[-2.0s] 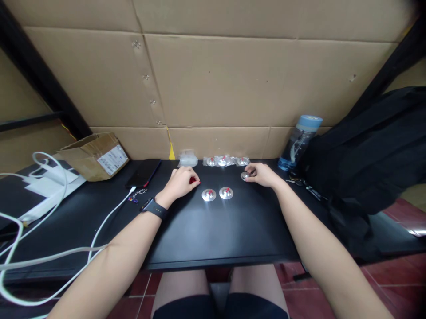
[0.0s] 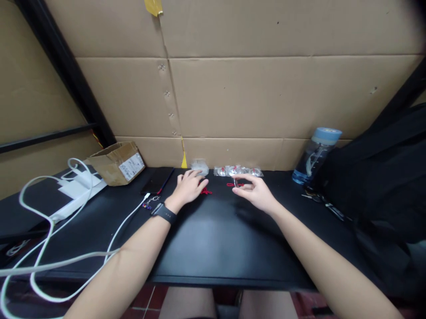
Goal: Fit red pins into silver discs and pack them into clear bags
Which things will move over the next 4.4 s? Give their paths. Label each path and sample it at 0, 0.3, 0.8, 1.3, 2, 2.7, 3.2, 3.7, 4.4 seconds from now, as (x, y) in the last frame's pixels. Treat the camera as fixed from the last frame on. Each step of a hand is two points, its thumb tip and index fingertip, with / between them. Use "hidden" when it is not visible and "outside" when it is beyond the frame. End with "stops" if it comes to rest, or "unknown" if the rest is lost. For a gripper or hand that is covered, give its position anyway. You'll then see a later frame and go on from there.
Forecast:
silver disc with red pin: (234, 184) (240, 179) (247, 174) (251, 172) (248, 199) (238, 197) (228, 191) (230, 192) (227, 195)
silver disc with red pin: (236, 184) (242, 179) (249, 174) (253, 172) (250, 198) (239, 196) (229, 190) (232, 192) (228, 195)
small clear plastic bag: hidden hidden (193, 167) (230, 195) (230, 193) (232, 197) (230, 199) (233, 197) (227, 195)
left hand: (208, 181)/(207, 181) (202, 179)/(204, 178) (197, 173)/(199, 168) (237, 215)/(239, 208) (233, 218)/(239, 211) (231, 224)/(240, 213) (226, 216)/(233, 216) (225, 198)/(224, 199) (220, 196)/(217, 200)
right hand: (233, 190)/(233, 179) (240, 185)/(239, 174) (245, 180)/(245, 171) (250, 178)/(249, 168) (247, 209)/(241, 197) (243, 202)/(238, 197) (232, 197)/(230, 188) (238, 198)/(236, 196) (232, 200)/(230, 195)

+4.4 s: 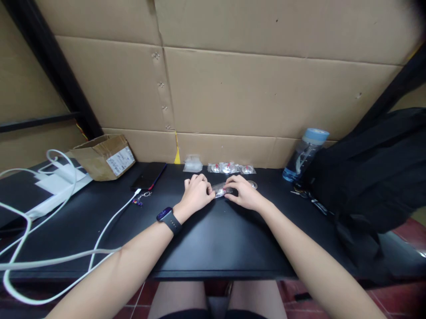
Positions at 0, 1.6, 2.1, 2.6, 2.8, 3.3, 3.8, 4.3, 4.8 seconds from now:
silver disc with red pin: (220, 191) (247, 167) hidden hidden hidden hidden hidden hidden hidden
silver disc with red pin: (222, 191) (248, 166) hidden hidden hidden hidden hidden hidden hidden
small clear plastic bag: (220, 191) (247, 167) hidden hidden hidden hidden hidden hidden hidden
silver disc: hidden (251, 185) (251, 185) (250, 184) (250, 183) (245, 180) (223, 180) (218, 181) (219, 180)
red pin: hidden hidden hidden hidden hidden (203, 184) (215, 179) stops
left hand: (214, 192)/(210, 196) (195, 179)/(198, 170) (196, 183)/(199, 184) (207, 190)/(208, 190) (203, 189)/(206, 192) (204, 184)/(205, 187) (215, 179)/(217, 180) stops
right hand: (226, 196)/(223, 191) (253, 165)/(258, 159) (249, 170)/(250, 167) (248, 189)/(248, 182) (249, 187)/(250, 180) (243, 186)/(244, 178) (223, 190)/(223, 175) (217, 190)/(222, 174) (220, 183)/(222, 184)

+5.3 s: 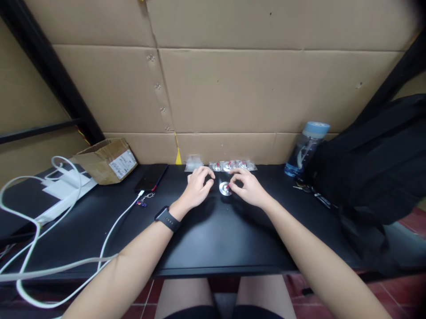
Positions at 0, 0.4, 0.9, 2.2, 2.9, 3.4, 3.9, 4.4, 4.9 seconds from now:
silver disc: (253, 182) (252, 181) (251, 181) (219, 179) (220, 180) (220, 190) (216, 185) (219, 183) (220, 186)
red pin: hidden hidden (209, 189) (216, 181) (219, 182) (223, 187) (213, 182) (214, 183) (216, 185)
left hand: (210, 180)/(213, 179) (204, 190)/(209, 190) (207, 192)/(211, 190) (217, 181)/(216, 174) (218, 181)/(214, 174) (225, 194)/(225, 188) (214, 184)/(214, 186) (216, 183)/(216, 184) (218, 184)/(218, 185)
right hand: (231, 184)/(231, 187) (238, 182)/(239, 184) (250, 187)/(247, 178) (219, 191)/(221, 174) (223, 182)/(221, 186) (226, 184)/(227, 190) (233, 192)/(232, 191) (227, 181)/(228, 184) (222, 183)/(222, 178)

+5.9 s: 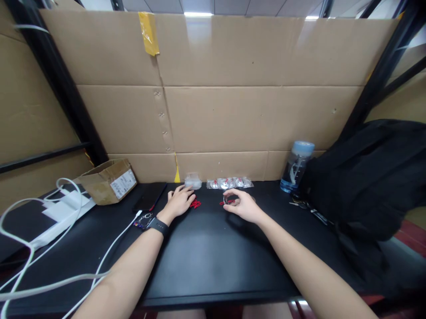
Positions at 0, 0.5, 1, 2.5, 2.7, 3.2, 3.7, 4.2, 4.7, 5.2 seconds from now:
silver disc: (226, 202) (231, 195) (234, 194) (238, 191) (238, 192) (239, 205) (232, 207) (227, 205) (223, 205) (222, 205)
silver disc: (224, 202) (229, 195) (232, 194) (236, 191) (237, 193) (237, 206) (231, 208) (226, 206) (222, 206) (221, 206)
red pin: (230, 203) (236, 196) (239, 196) (242, 191) (243, 192) (242, 204) (235, 205) hidden hidden hidden
red pin: (222, 204) (227, 197) (229, 196) (233, 193) (233, 194) hidden hidden hidden hidden hidden
small clear plastic bag: hidden (196, 181) (193, 185) (226, 200) (229, 210) (223, 206) (222, 204) (224, 209) (224, 213) (221, 206)
left hand: (195, 195)/(197, 193) (196, 193)/(202, 188) (190, 193)/(195, 185) (220, 211)/(224, 205) (224, 218)/(224, 220) (221, 227)/(229, 216) (220, 228)/(231, 221) (219, 230)/(232, 223) (211, 219)/(220, 225) (216, 211)/(215, 213)
right hand: (225, 207)/(224, 196) (229, 201)/(229, 191) (232, 199)/(231, 190) (236, 196)/(236, 187) (237, 197)/(234, 187) (240, 214)/(233, 205) (233, 218)/(228, 205) (232, 209)/(225, 199) (228, 208)/(226, 202) (231, 210)/(231, 210)

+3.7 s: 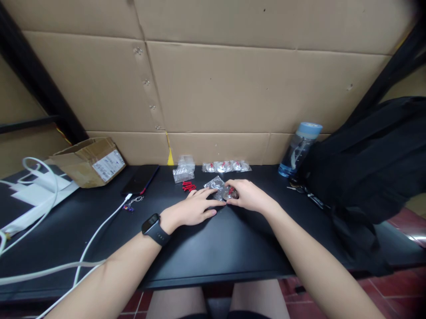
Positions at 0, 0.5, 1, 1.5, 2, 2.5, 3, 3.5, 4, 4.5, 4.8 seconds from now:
silver disc: (228, 191) (223, 189) (219, 189) (218, 189) (218, 190) (217, 190) (216, 190) (219, 189) (230, 177) stops
silver disc: (227, 192) (222, 190) (217, 190) (217, 190) (217, 191) (217, 191) (215, 191) (218, 190) (229, 177) stops
red pin: (231, 189) hidden hidden hidden hidden (221, 189) (219, 188) hidden hidden hidden hidden
small clear plastic bag: (218, 188) (220, 193) (220, 197) (217, 190) (218, 190) (217, 190) (215, 190) (218, 190) (228, 177) stops
small clear plastic bag: (183, 175) (183, 175) (183, 175) (183, 175) (183, 175) (183, 175) (183, 175) (183, 175) (187, 172) (183, 172) (190, 161)
left hand: (215, 211)/(226, 205) (214, 213)/(227, 207) (205, 203)/(215, 208) (211, 195)/(210, 197) (210, 192)/(206, 193) (208, 189)/(210, 176) (212, 191)/(210, 181) (216, 192)/(214, 181) (194, 175)/(195, 167) (180, 176)/(179, 177) (188, 171)/(188, 172)
right hand: (229, 202)/(224, 189) (228, 193)/(221, 183) (224, 192)/(222, 186) (227, 194)/(227, 194) (227, 192)/(221, 187) (225, 187)/(221, 182) (224, 192)/(221, 185) (222, 194)/(218, 188) (233, 179)/(231, 177) (245, 177)/(243, 172) (243, 183)/(240, 179)

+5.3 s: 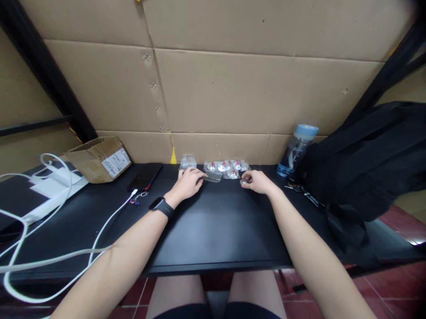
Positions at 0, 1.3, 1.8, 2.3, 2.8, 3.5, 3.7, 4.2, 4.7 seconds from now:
silver disc: (245, 181) (222, 178) (212, 180) (215, 181) (227, 192) (229, 196) (229, 196) (229, 196) hidden
red pin: hidden (208, 179) (209, 180) (214, 181) (229, 189) (228, 193) (228, 193) (228, 193) hidden
silver disc: hidden hidden (248, 185) (248, 185) (247, 185) (245, 186) (245, 184) (234, 176) (214, 178)
red pin: hidden hidden hidden hidden hidden hidden (191, 183) (199, 177) (209, 179)
left hand: (201, 180)/(207, 179) (209, 181)/(209, 180) (212, 181)/(213, 182) (212, 181)/(213, 183) (210, 188)/(213, 183) (188, 184)/(188, 183) (191, 185)/(190, 186) (198, 177)/(198, 178) (214, 180)/(216, 181)
right hand: (243, 186)/(241, 180) (224, 186)/(223, 174) (211, 189)/(213, 177) (217, 180)/(216, 185) (230, 188)/(232, 192) (245, 190)/(242, 183) (245, 188)/(242, 181) (235, 183)/(230, 171) (215, 187)/(216, 175)

